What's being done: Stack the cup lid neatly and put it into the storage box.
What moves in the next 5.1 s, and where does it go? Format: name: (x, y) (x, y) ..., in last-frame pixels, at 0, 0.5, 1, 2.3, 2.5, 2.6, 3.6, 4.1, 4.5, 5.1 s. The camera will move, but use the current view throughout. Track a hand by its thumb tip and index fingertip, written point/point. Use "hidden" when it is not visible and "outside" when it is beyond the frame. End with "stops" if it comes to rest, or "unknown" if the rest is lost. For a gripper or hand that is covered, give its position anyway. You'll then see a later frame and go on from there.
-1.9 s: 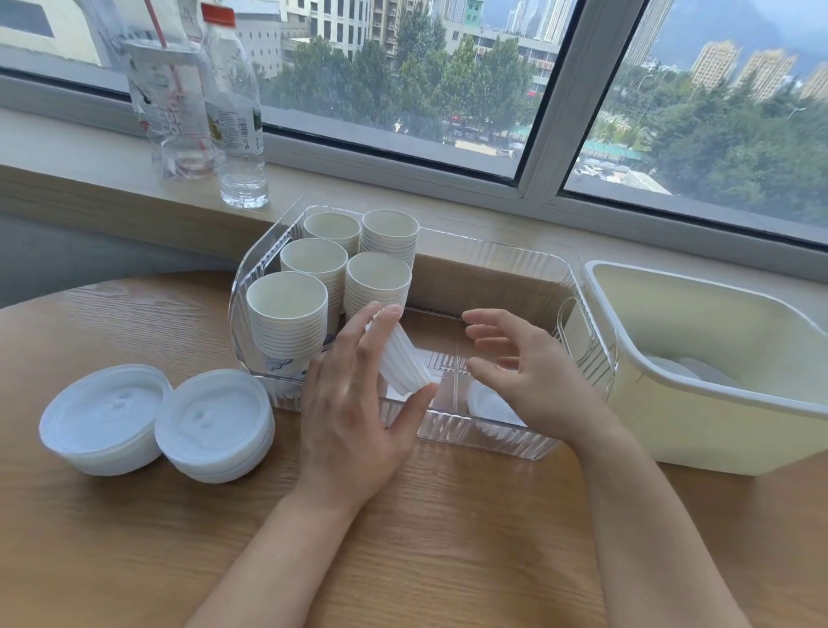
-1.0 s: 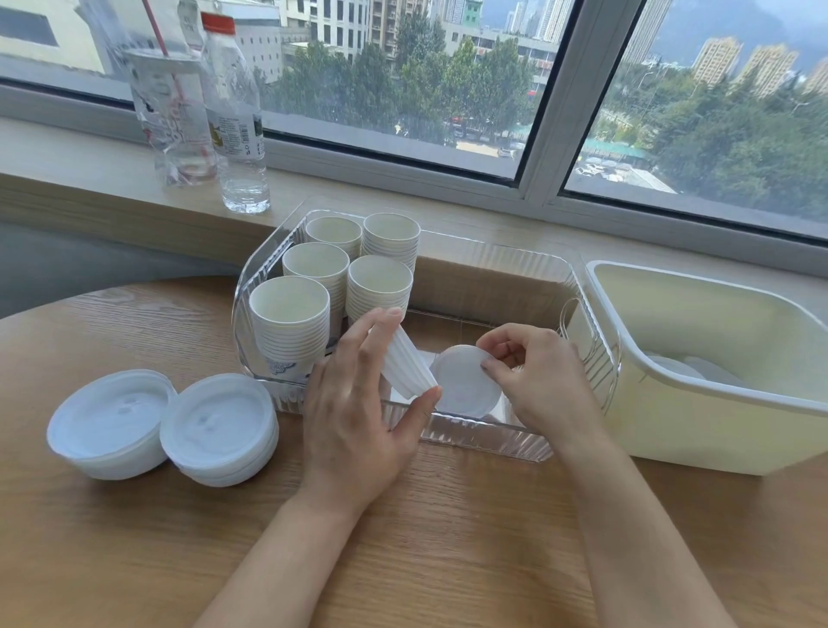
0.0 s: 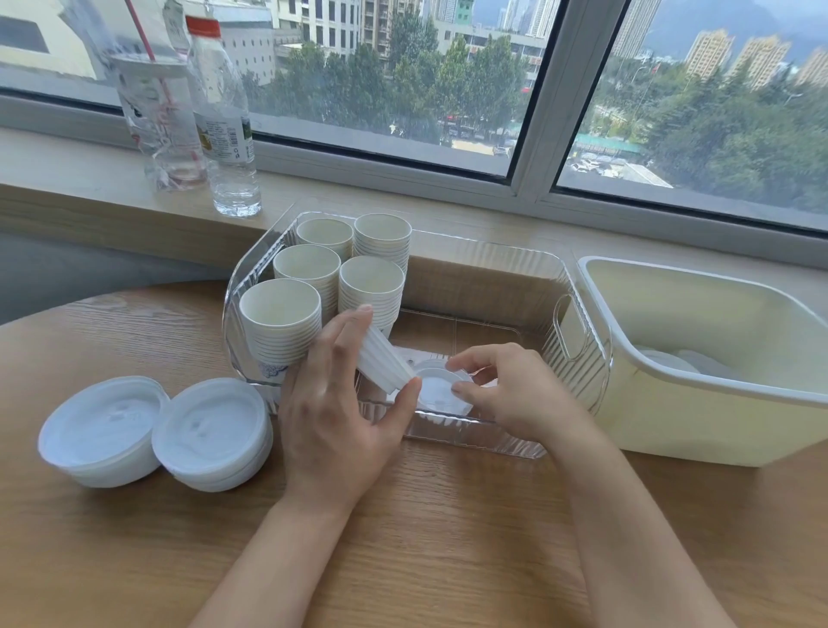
stack of white cup lids: (384, 360) (386, 360) (386, 360) (418, 372) (419, 370) (423, 368) (403, 365) stops
white plastic cup lid: (440, 390) (444, 393) (450, 385) (434, 362) hidden hidden hidden hidden hidden hidden
white plastic cup lid: hidden hidden hidden hidden hidden hidden hidden (455, 390) (461, 363) (425, 341)
left hand: (408, 374)/(360, 313) (410, 376)/(360, 312) (411, 376)/(361, 313) (449, 391)/(398, 323) (452, 397)/(399, 320) (455, 403)/(397, 318) (430, 384)/(391, 319) (425, 381)/(378, 316) (429, 382)/(380, 317) (436, 385)/(383, 315)
right hand: (452, 381)/(446, 365) (486, 377)/(452, 371) (468, 374)/(466, 358) (431, 344)/(418, 327) (436, 375)/(431, 316) (445, 372)/(435, 313) (435, 371)/(435, 318) (471, 385)/(453, 371) (488, 347)/(473, 342) (441, 332)/(435, 325)

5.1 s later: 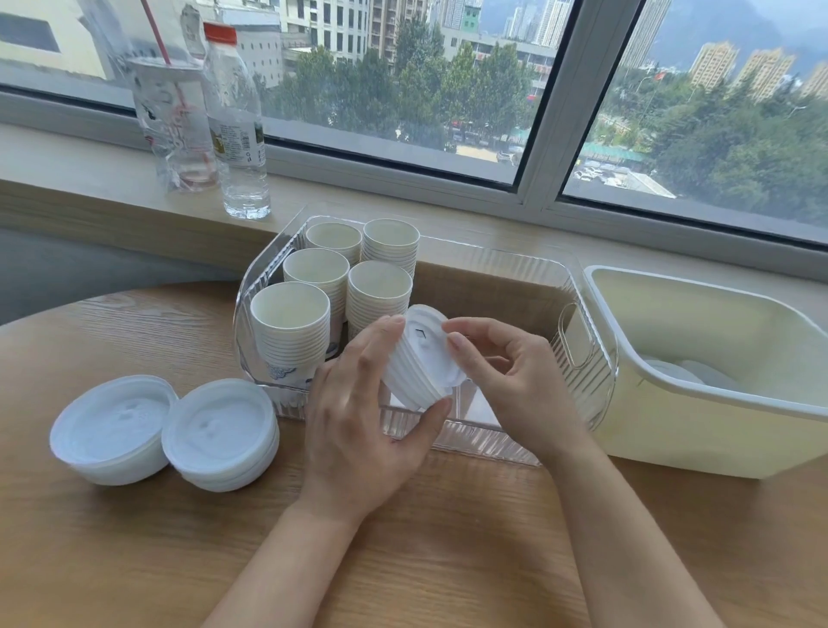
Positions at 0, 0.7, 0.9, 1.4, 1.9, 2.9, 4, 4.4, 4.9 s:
stack of white cup lids: (411, 373) (421, 367) (422, 370) (372, 467) (332, 477) stops
cream plastic bin: (710, 373) (710, 373) (710, 373) (710, 373) (710, 373) (710, 373) (807, 532) outside outside
left hand: (443, 391)/(392, 321) (449, 393)/(401, 318) (450, 397)/(402, 327) (388, 523)/(330, 419) (282, 532)/(241, 434) (582, 471)/(556, 363) (756, 596)/(766, 584) outside outside
right hand: (448, 338)/(442, 331) (429, 371)/(430, 321) (422, 393)/(429, 315) (340, 523)/(376, 396) (292, 511)/(345, 419) (608, 440)/(621, 381) outside outside outside

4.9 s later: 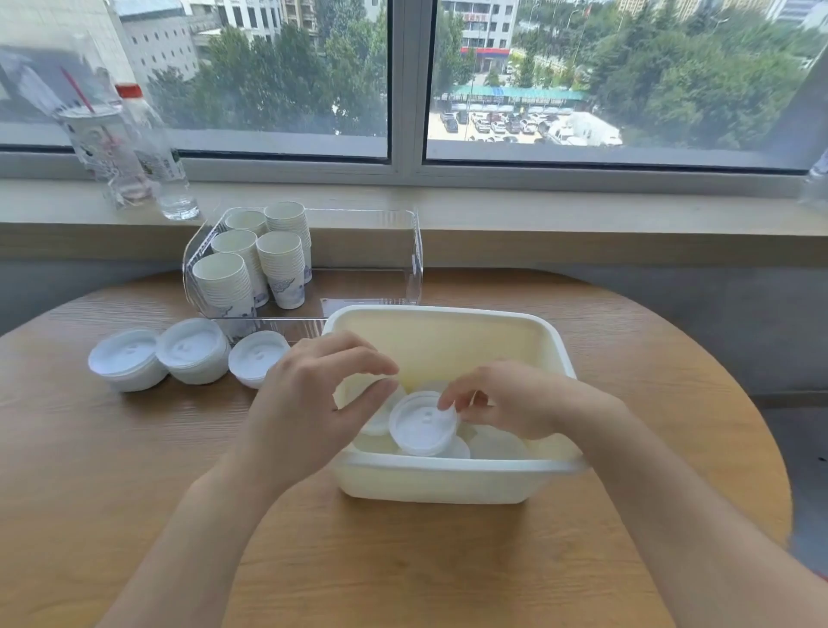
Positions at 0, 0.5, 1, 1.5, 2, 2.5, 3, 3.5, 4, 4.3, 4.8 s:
stack of white cup lids: (423, 423) (417, 356) (410, 356) (430, 354) (425, 357) (414, 359) (367, 352) (359, 363) (395, 355) (396, 363) (396, 366)
left hand: (394, 378)/(393, 375) (431, 393)/(409, 304) (435, 406)/(424, 315) (443, 415)/(427, 307) (440, 412)/(422, 316) (435, 409)/(419, 311) (395, 388)/(379, 306) (383, 398)/(367, 315) (423, 393)/(405, 307) (418, 401)/(407, 318) (419, 405)/(410, 320)
right hand: (459, 406)/(440, 407) (450, 361)/(443, 364) (421, 383)/(427, 311) (438, 380)/(430, 309) (437, 388)/(431, 312) (425, 391)/(418, 314) (424, 392)/(418, 336) (486, 435)/(450, 382) (479, 439)/(447, 355) (489, 450)/(461, 373) (479, 447)/(462, 381)

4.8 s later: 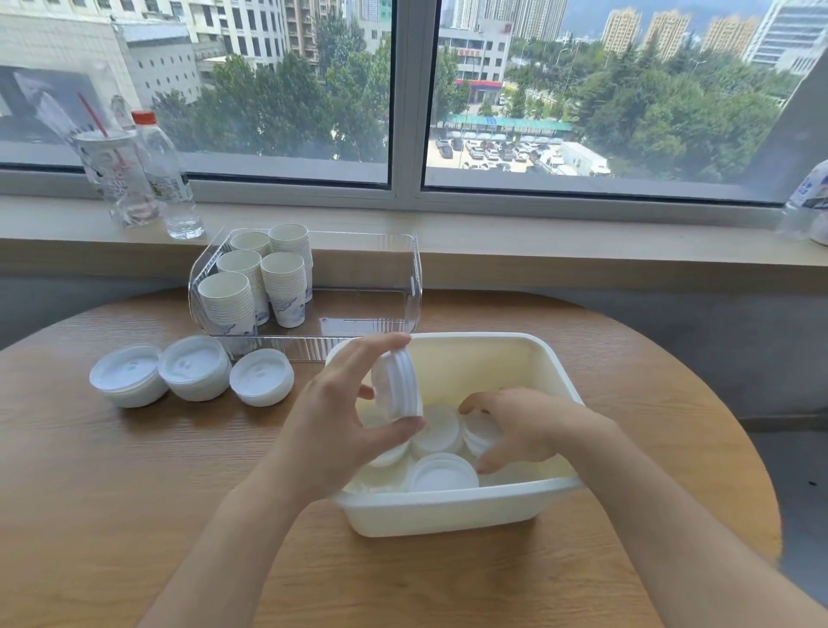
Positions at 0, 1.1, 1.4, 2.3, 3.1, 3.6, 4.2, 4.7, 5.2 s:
stack of white cup lids: (397, 385) (402, 382) (408, 384) (403, 382) (379, 383) (386, 384) (395, 378) (402, 378) (406, 379)
small bunch of white cup lids: (485, 433) (424, 372) (427, 373) hidden hidden hidden hidden hidden hidden
white plastic cup lid: hidden (430, 454) (430, 454) (430, 454) (424, 445) (437, 377) (412, 372) hidden hidden
left hand: (419, 423)/(412, 340) (432, 425)/(408, 342) (434, 435)/(415, 344) (429, 421)/(416, 333) (403, 421)/(389, 341) (412, 425)/(393, 341) (424, 423)/(399, 333) (431, 434)/(409, 325) (437, 437)/(414, 326)
right hand: (476, 466)/(459, 401) (426, 413)/(416, 334) (428, 412)/(416, 333) (418, 410)/(411, 332) (451, 424)/(445, 423) (453, 360)/(458, 354) (413, 397)/(406, 329) (420, 419)/(415, 334) (422, 419)/(417, 333)

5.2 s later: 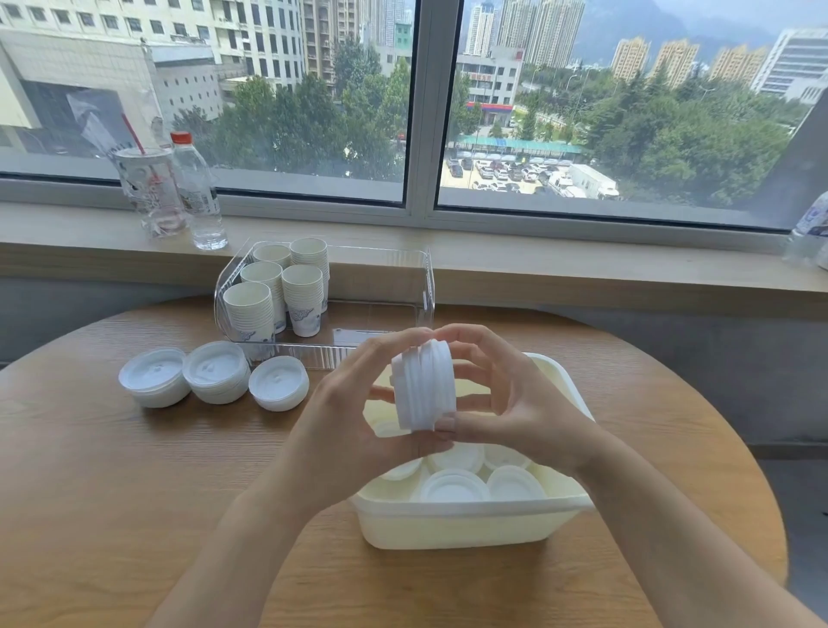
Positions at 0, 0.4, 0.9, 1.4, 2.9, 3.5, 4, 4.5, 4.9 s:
stack of white cup lids: (423, 386) (428, 390) (421, 392) (417, 391) (368, 387) (421, 382) (430, 388) stops
white plastic cup lid: hidden hidden hidden hidden (415, 404) (450, 364) (448, 384) hidden hidden
left hand: (451, 440)/(432, 336) (452, 451)/(431, 339) (446, 444)/(430, 341) (446, 442)/(429, 337) (400, 429)/(375, 339) (445, 426)/(425, 336) (459, 431)/(438, 334) (459, 443)/(450, 347) (465, 447)/(447, 340)
right hand: (437, 424)/(433, 343) (442, 421)/(433, 343) (434, 423)/(425, 345) (436, 426)/(424, 345) (441, 414)/(434, 400) (463, 398)/(463, 368) (462, 404)/(449, 387) (455, 425)/(442, 351) (450, 432)/(441, 350)

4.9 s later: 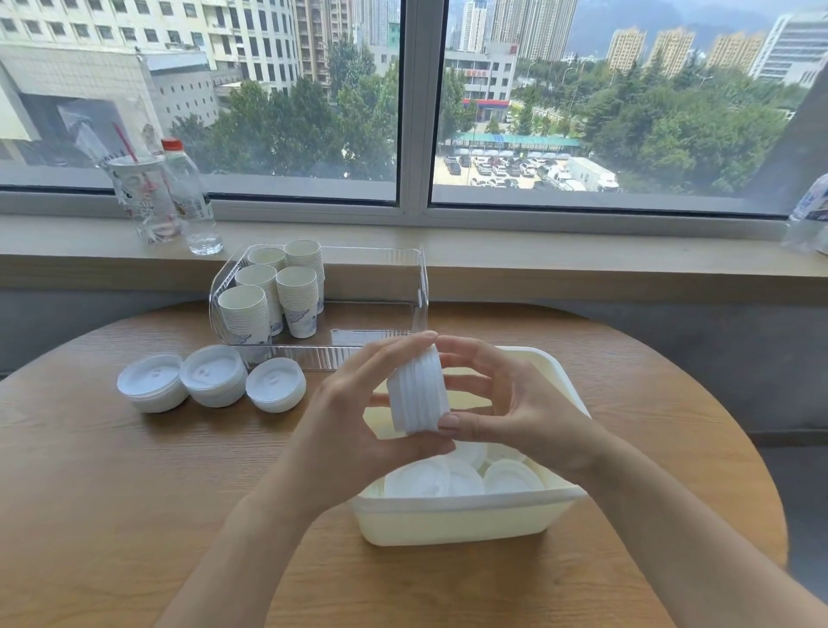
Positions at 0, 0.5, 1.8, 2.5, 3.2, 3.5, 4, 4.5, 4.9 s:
stack of white cup lids: (418, 390) (410, 388) (375, 389) (404, 389) (404, 395) (382, 393) (344, 392) (337, 397) (347, 397)
white plastic cup lid: (418, 478) (418, 478) (447, 407) (426, 383) hidden hidden hidden hidden hidden
white plastic cup lid: (399, 455) (399, 455) (399, 455) (399, 455) (399, 455) (399, 455) (399, 455) (390, 457) (425, 426)
left hand: (453, 441)/(433, 336) (445, 438)/(426, 340) (406, 424)/(391, 342) (435, 432)/(418, 342) (439, 445)/(423, 344) (418, 427)/(402, 346) (378, 426)/(360, 347) (372, 428)/(353, 348) (383, 430)/(367, 350)
right hand: (439, 427)/(429, 346) (436, 421)/(427, 346) (453, 399)/(454, 391) (426, 402)/(425, 355) (427, 418)/(418, 340) (423, 407)/(414, 345) (425, 424)/(408, 414) (422, 435)/(413, 443) (444, 408)/(440, 407)

